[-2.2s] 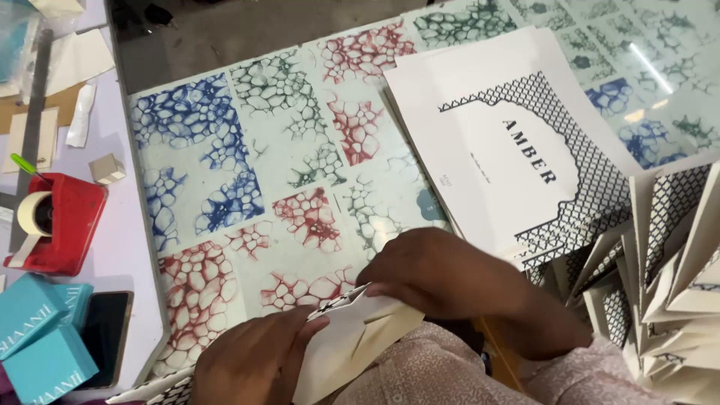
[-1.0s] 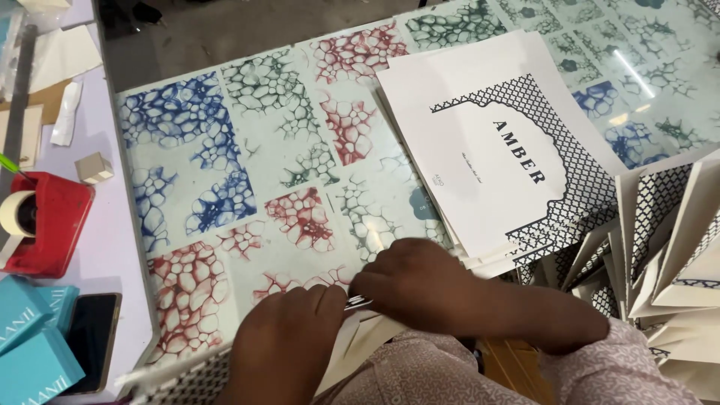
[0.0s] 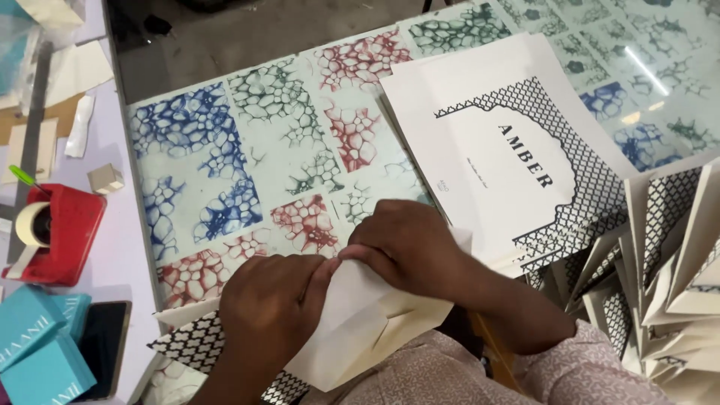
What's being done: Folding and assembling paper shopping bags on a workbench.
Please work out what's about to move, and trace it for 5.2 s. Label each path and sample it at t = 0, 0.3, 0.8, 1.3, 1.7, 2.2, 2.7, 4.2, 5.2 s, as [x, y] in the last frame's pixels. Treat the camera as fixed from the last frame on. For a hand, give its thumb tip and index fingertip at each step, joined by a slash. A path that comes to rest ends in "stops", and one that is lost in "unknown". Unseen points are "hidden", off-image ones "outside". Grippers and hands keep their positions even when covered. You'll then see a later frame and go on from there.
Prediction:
white AMBER paper bag with black lattice: [332, 326] [331, 313] [329, 277] [315, 281] [285, 272] [266, 258] [278, 270] [277, 269] [266, 288]
left hand: [332, 263]/[319, 269] [309, 244]/[291, 260] [340, 231]/[321, 201] [262, 237]/[257, 240] [226, 245]/[222, 232] [259, 217]/[225, 206] [304, 235]/[283, 215] [331, 241]/[316, 211] [277, 220]/[268, 204]
right hand: [345, 255]/[355, 252] [382, 215]/[380, 217] [358, 217]/[367, 186] [367, 259]/[362, 233] [344, 305]/[324, 282] [317, 275]/[292, 254] [313, 276]/[305, 261] [344, 317]/[342, 249] [315, 313]/[317, 266]

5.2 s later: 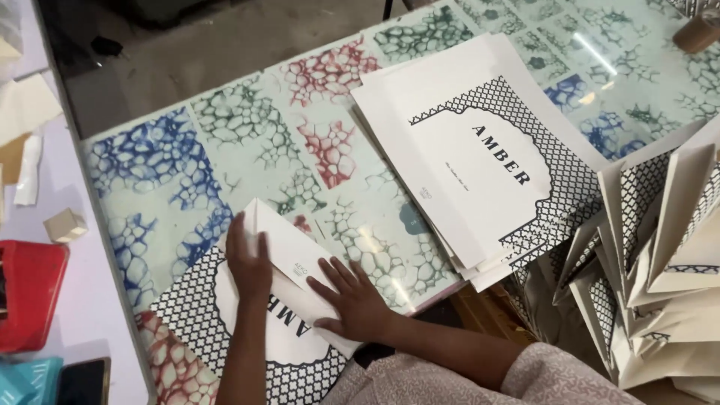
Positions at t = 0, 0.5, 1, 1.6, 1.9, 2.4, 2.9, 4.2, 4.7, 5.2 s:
white AMBER paper bag with black lattice: [261, 309] [268, 321] [261, 326] [278, 289] [553, 160] [670, 215] [670, 215] hidden hidden hidden
white AMBER paper bag with black lattice: [481, 152] [481, 152] [481, 152] [481, 152] [481, 152] [481, 152] [451, 165] [284, 310] [252, 327] [175, 312]
left hand: [261, 234]/[248, 216] [283, 255]/[255, 236] [271, 255]/[256, 236] [359, 289]/[290, 266] [338, 307]/[315, 282] [349, 313]/[347, 299] [351, 316]/[350, 305] [160, 216]/[153, 243] outside/[163, 375] [273, 383]/[274, 365]
right hand: [315, 325]/[311, 278] [270, 193]/[279, 210] [273, 264]/[256, 245] [376, 274]/[367, 260] [645, 196]/[660, 190] [640, 255]/[701, 259] [399, 263]/[397, 242] [327, 263]/[310, 235] [314, 267]/[329, 231] [255, 330]/[321, 293]

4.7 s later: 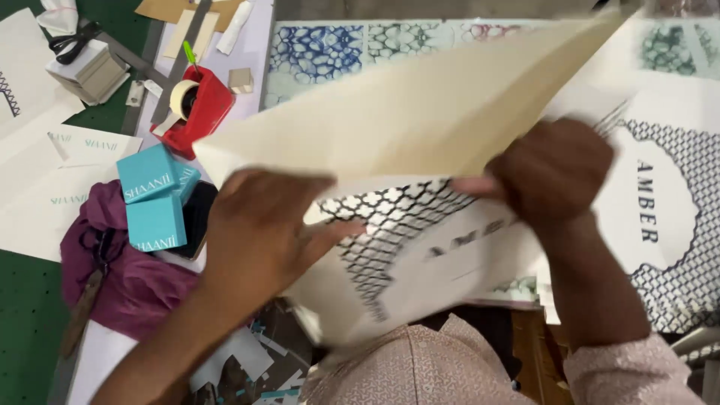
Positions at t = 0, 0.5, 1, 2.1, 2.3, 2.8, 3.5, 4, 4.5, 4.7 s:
white AMBER paper bag with black lattice: [405, 186] [378, 138] [364, 191] [383, 187] [412, 140] [354, 208] [412, 230] [415, 181] [407, 180] [401, 179]
left hand: [358, 233]/[327, 185] [375, 252]/[378, 244] [435, 300]/[431, 279] [411, 291]/[375, 244] [421, 271]/[389, 264] [365, 222]/[317, 195] [279, 274]/[240, 222] [333, 291]/[308, 270] [293, 291]/[297, 248] [323, 271]/[287, 241]
right hand: [455, 186]/[479, 169] [401, 193]/[458, 202] [459, 336]/[499, 295] [600, 336]/[563, 308] [541, 199]/[545, 192] [574, 234]/[570, 225] [605, 296]/[600, 270] [520, 262]/[507, 236] [505, 282]/[499, 241] [460, 288]/[489, 240]

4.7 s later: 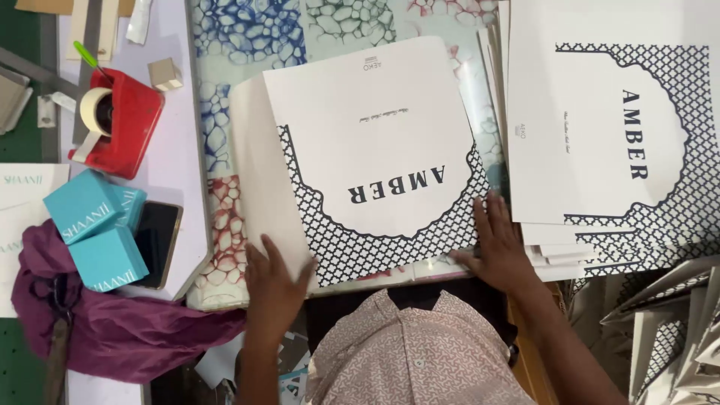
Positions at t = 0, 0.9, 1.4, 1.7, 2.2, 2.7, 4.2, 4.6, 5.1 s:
white AMBER paper bag with black lattice: [362, 169] [353, 178] [359, 166] [359, 165] [351, 158] [353, 172] [371, 172] [375, 173] [373, 184]
left hand: [306, 260]/[260, 235] [280, 125]/[238, 112] [281, 113]/[236, 100] [271, 111]/[235, 100] [280, 119]/[247, 101] [280, 234]/[259, 206] [327, 124]/[295, 96] [330, 119]/[301, 89] [322, 121]/[295, 98]
right hand: [452, 254]/[478, 199] [421, 157]/[447, 121] [414, 85]/[447, 48] [415, 86]/[447, 50] [442, 178]/[477, 148] [449, 178]/[474, 147] [410, 212]/[425, 174] [405, 125]/[424, 87] [405, 212]/[428, 173]

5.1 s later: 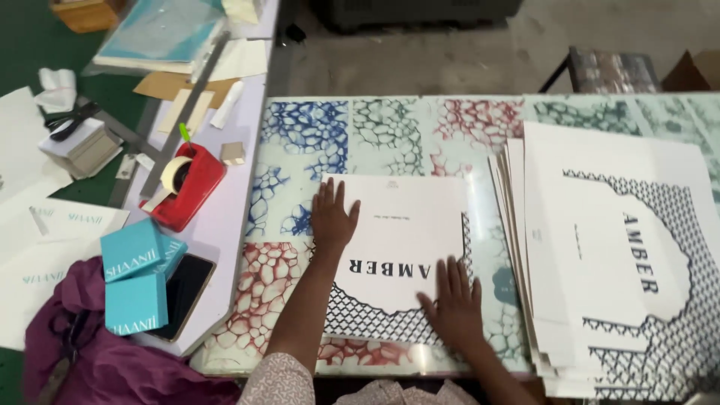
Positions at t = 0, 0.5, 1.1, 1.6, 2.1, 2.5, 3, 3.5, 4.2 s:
white AMBER paper bag with black lattice: [394, 259] [388, 243] [406, 204] [404, 250] [376, 266] [365, 272] [345, 254] [368, 254] [353, 281]
left hand: [358, 202]/[341, 181] [350, 273]/[324, 244] [303, 233]/[293, 222] [338, 273]/[340, 249] [393, 281]/[375, 226] [390, 290]/[364, 228] [361, 248]/[356, 220] [369, 225]/[371, 223] [417, 303]/[406, 273]
right hand: [420, 287]/[444, 255] [425, 269]/[453, 244] [510, 259]/[515, 252] [517, 261]/[582, 223] [451, 249]/[460, 232] [398, 272]/[390, 242] [329, 309]/[328, 290] [418, 314]/[433, 282] [424, 345]/[421, 322]

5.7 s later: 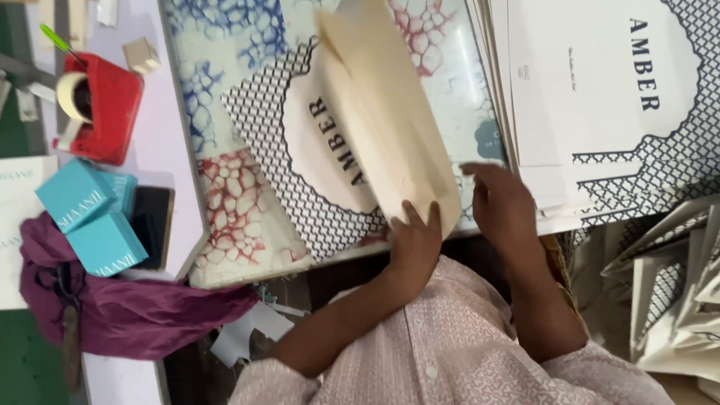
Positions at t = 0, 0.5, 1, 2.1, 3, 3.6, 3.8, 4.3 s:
white AMBER paper bag with black lattice: [343, 135] [339, 137] [336, 141] [348, 121] [350, 127] [346, 128] [346, 133] [346, 126]
left hand: [423, 237]/[431, 201] [381, 229]/[380, 237] [381, 245]/[380, 253] [370, 214]/[362, 170] [374, 219]/[367, 168] [355, 168]/[350, 142] [351, 170]/[347, 143] [353, 162]/[353, 141]
right hand: [473, 189]/[460, 173] [434, 218]/[423, 211] [409, 229]/[391, 193] [413, 193]/[406, 133] [380, 217]/[380, 149] [356, 174]/[369, 140] [357, 172]/[358, 142] [383, 149]/[386, 119]

